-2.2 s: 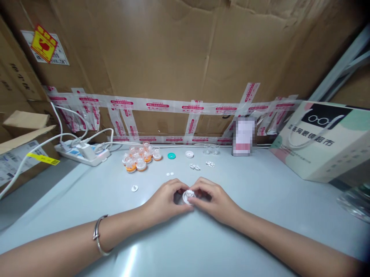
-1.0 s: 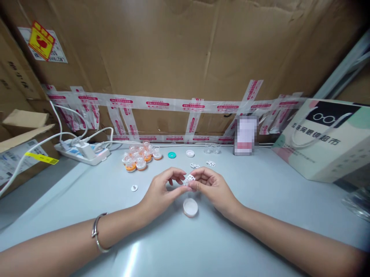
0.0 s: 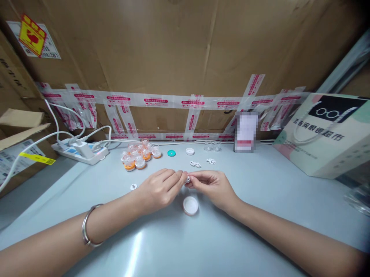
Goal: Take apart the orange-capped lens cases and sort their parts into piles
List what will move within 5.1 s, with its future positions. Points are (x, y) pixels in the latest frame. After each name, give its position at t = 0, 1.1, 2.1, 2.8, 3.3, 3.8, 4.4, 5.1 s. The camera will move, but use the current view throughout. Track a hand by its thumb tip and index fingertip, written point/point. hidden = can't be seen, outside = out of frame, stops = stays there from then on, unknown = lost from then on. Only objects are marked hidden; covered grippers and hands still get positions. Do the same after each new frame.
white lens basket holder: (187, 179) (184, 179) (180, 178) (188, 184) (187, 185) (186, 182) (189, 180) (188, 186)
white perforated basket cover: (188, 181) (197, 167) (192, 168) stops
white lens holder stem: (211, 161) hidden (223, 161) stops
left hand: (181, 184)/(189, 178) (180, 184)/(186, 178) (176, 182)/(181, 175) (184, 189)/(190, 179) (184, 190)/(188, 182) (181, 185)/(185, 183) (182, 189)/(187, 187) (178, 193)/(180, 195)
right hand: (189, 180)/(183, 174) (196, 167)/(196, 168) (219, 161)/(218, 162) (188, 189)/(181, 180) (188, 186)/(181, 183) (190, 184)/(183, 178) (189, 187)/(181, 178) (191, 180)/(183, 181)

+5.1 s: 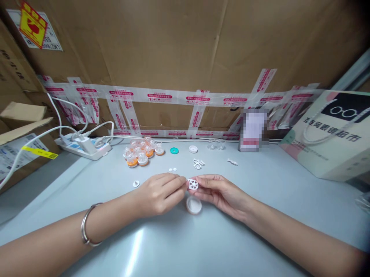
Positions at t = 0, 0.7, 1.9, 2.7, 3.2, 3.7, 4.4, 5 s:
white lens basket holder: (192, 185) (188, 177) (233, 162) stops
white perforated basket cover: (194, 185) (204, 165) stops
white round cap liner: (194, 204) (194, 204) (194, 201) (206, 165) (202, 149) (198, 148) stops
left hand: (183, 192)/(185, 194) (179, 183)/(185, 180) (195, 213)/(193, 199) (193, 213)/(194, 201) (192, 214)/(194, 200) (192, 213)/(195, 199) (195, 213)/(192, 194) (191, 205)/(193, 207)
right hand: (196, 179)/(188, 180) (206, 160)/(206, 162) (224, 162)/(226, 163) (207, 172)/(205, 164) (201, 151)/(201, 146) (197, 150)/(197, 143) (195, 201)/(187, 201) (192, 211)/(191, 204)

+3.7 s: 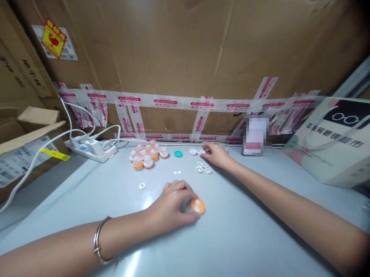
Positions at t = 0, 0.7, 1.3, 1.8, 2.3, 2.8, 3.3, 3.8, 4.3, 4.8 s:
tiny white gear: (197, 209) (196, 207) hidden hidden (171, 173) stops
tiny white gear: (197, 202) hidden hidden hidden (198, 202) (200, 200) (200, 202) (203, 207) (191, 190) (182, 177)
left hand: (198, 216)/(201, 202) (201, 215)/(198, 196) (198, 207)/(199, 210) (191, 205)/(187, 209) (168, 172)/(169, 175) (179, 178)/(180, 177) (200, 210)/(202, 201) (199, 216)/(203, 206) (192, 211)/(194, 202) (192, 212)/(195, 202)
right hand: (201, 154)/(201, 147) (202, 204)/(194, 203) (199, 213)/(197, 206) (197, 210)/(198, 208) (199, 210)/(198, 205) (200, 208)/(198, 202) (203, 201)/(200, 205) (206, 210)/(204, 211) (200, 198)/(197, 201) (183, 176)/(180, 178)

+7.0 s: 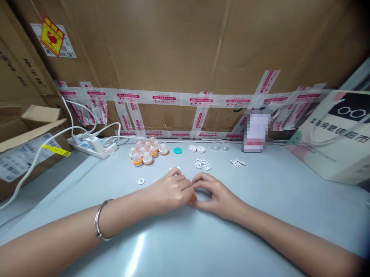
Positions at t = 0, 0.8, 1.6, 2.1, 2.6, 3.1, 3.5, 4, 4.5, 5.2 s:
orange lens case cap: (193, 199) (189, 195) (205, 184) (190, 150) (177, 149) stops
white round gear knob: hidden (189, 196) (190, 197) (169, 195) (156, 193) (143, 190) (139, 190) stops
orange lens case cap: (138, 162) (138, 162) (138, 162) (138, 162) (138, 162) (138, 162) (138, 162) (138, 162) (138, 162) (189, 187)
clear lens case cup: (136, 157) (136, 157) (136, 157) (136, 157) (136, 157) (136, 157) (136, 157) (136, 157) (137, 156) (192, 182)
left hand: (189, 191)/(186, 194) (114, 169)/(115, 168) (184, 203)/(188, 196) (166, 190)/(168, 198) (153, 187)/(155, 196) (140, 188)/(140, 196) (138, 182)/(140, 186) (138, 155)/(137, 153) (141, 158)/(136, 152) (194, 192)/(194, 177)
right hand: (192, 202)/(190, 195) (193, 204)/(187, 193) (207, 188)/(207, 183) (190, 155)/(190, 148) (175, 152)/(177, 147) (188, 149)/(186, 143) (201, 165)/(195, 162) (213, 181)/(205, 180) (213, 182)/(206, 181) (205, 189)/(200, 184)

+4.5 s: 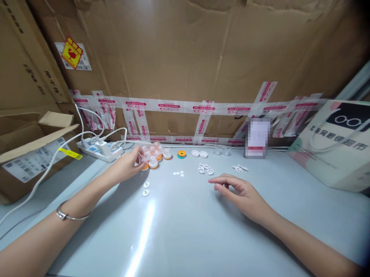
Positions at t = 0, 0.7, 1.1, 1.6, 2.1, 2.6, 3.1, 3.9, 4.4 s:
orange lens case cap: (144, 165) (195, 191) (194, 193) (190, 193) (191, 200) (192, 199) (193, 194) (193, 199) (193, 199)
clear lens case cup: (143, 160) (197, 187) (195, 186) (192, 186) (194, 193) (195, 194) (195, 189) (194, 190) (224, 157)
left hand: (148, 162)/(143, 156) (199, 195)/(199, 181) (197, 203)/(195, 180) (196, 205)/(192, 184) (199, 215)/(192, 197) (198, 209)/(192, 198) (197, 203)/(195, 203) (196, 203)/(194, 202) (196, 206)/(196, 198)
right hand: (217, 185)/(210, 184) (209, 192)/(205, 187) (198, 199)/(198, 186) (189, 196)/(193, 189) (189, 206)/(195, 195) (190, 202)/(198, 195) (190, 196)/(197, 192) (191, 196)/(197, 192) (225, 156)/(225, 152)

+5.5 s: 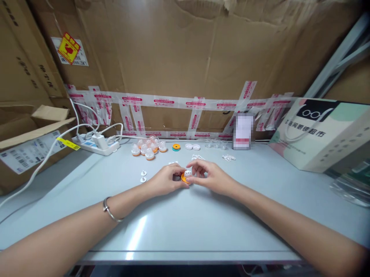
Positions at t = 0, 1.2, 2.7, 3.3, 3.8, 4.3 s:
white lens basket holder: (188, 173) (189, 164) (191, 171) (188, 169) (180, 161) (177, 161)
white perforated basket cover: hidden hidden hidden (190, 169) (202, 158) (202, 160)
left hand: (190, 185)/(189, 181) (189, 177)/(187, 163) (189, 173)/(193, 168) (189, 172)/(191, 167) (183, 166)/(184, 159) (178, 164)/(182, 156)
right hand: (188, 176)/(187, 168) (190, 166)/(192, 162) (190, 167)/(191, 169) (189, 168)/(192, 170) (202, 155)/(204, 157) (204, 157)/(204, 155)

